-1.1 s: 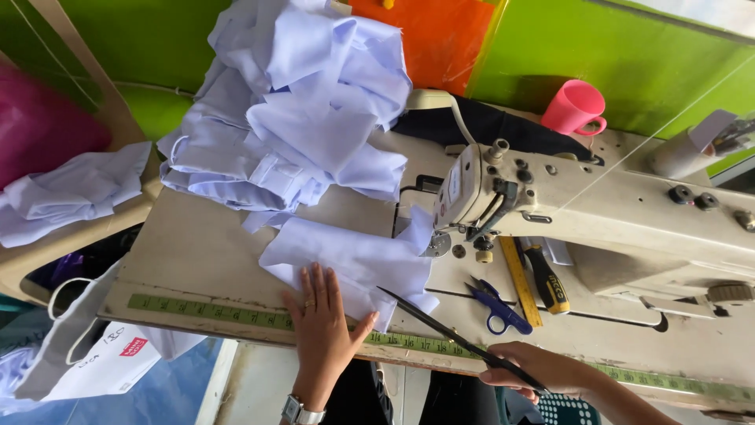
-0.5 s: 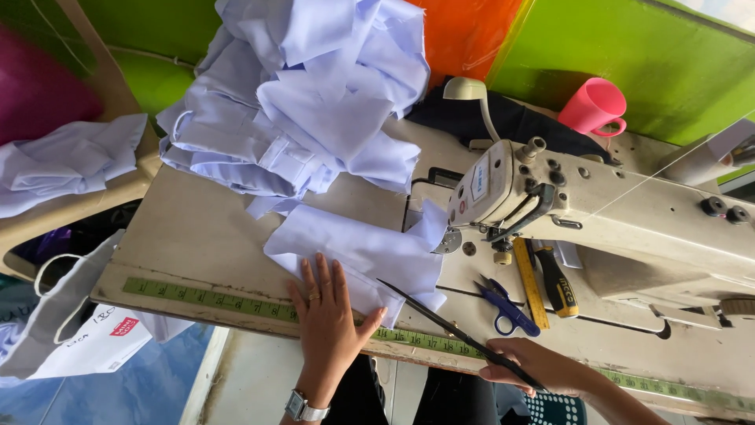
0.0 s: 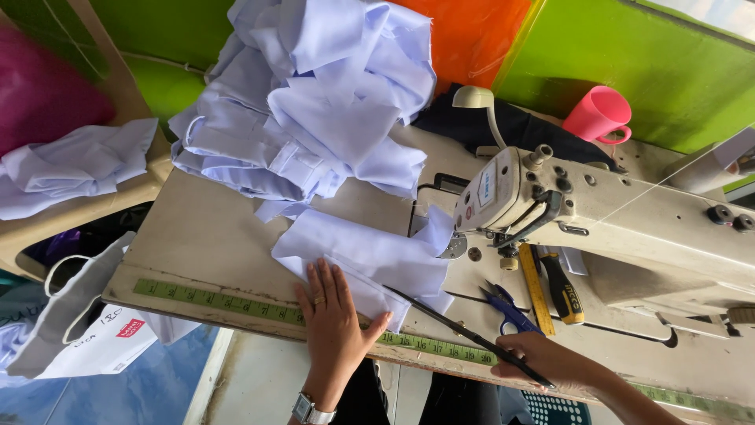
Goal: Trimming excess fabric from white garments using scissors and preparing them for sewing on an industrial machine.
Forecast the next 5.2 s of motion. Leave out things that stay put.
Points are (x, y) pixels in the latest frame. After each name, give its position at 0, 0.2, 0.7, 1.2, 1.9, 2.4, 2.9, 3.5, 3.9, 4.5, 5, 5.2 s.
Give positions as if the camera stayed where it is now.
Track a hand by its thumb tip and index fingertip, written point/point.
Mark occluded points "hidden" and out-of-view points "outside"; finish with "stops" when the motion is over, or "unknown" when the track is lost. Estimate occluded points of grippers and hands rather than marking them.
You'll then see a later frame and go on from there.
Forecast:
large black tailor's scissors: (467, 334) (457, 329) (447, 322) (445, 321) (426, 310) (411, 301) (408, 299) (425, 335) (438, 349) (437, 367) (435, 383) (422, 379)
pale lavender-white fabric piece: (366, 260) (365, 262) (363, 259) (363, 259) (364, 258) (364, 260) (366, 262) (402, 283) (417, 295) (471, 302) (440, 293) (421, 299)
left hand: (390, 309)/(333, 266) (391, 309)/(334, 265) (390, 308)/(333, 265) (391, 308)/(332, 265) (391, 308)/(332, 264) (392, 308)/(333, 266) (396, 311)/(338, 268) (355, 303)/(335, 291) (397, 281)/(405, 254) (448, 292)/(476, 265) (425, 286)/(422, 233) (404, 300)/(404, 248)
right hand: (491, 367)/(501, 369) (477, 366)/(492, 364) (465, 355)/(483, 356) (466, 355)/(487, 356) (445, 343)/(465, 347) (430, 335)/(449, 337) (423, 332)/(440, 337) (439, 387)/(437, 376) (455, 420)/(454, 385) unknown

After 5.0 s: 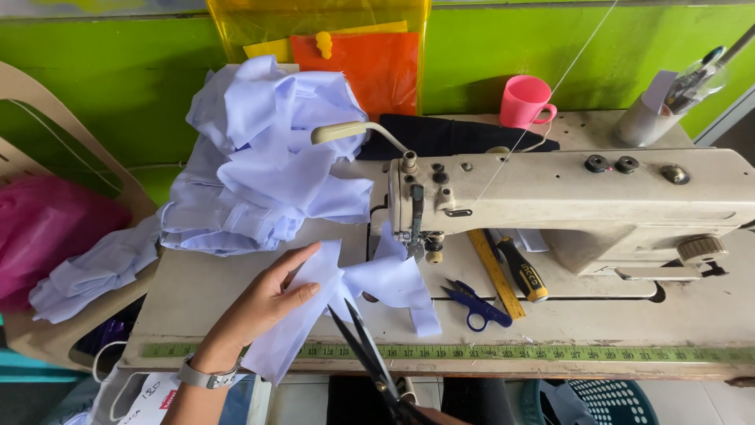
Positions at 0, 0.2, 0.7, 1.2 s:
large black tailor's scissors: (377, 375) (360, 373) (376, 368) (383, 365)
pale lavender-white fabric piece: (340, 290) (329, 300) (326, 311) (332, 309)
left hand: (317, 286)/(320, 245) (307, 302)/(312, 261) (298, 327)/(312, 285) (303, 332)/(318, 288)
right hand: (415, 421)/(405, 420) (400, 416)/outside (399, 411)/(402, 417) (410, 414)/(402, 401)

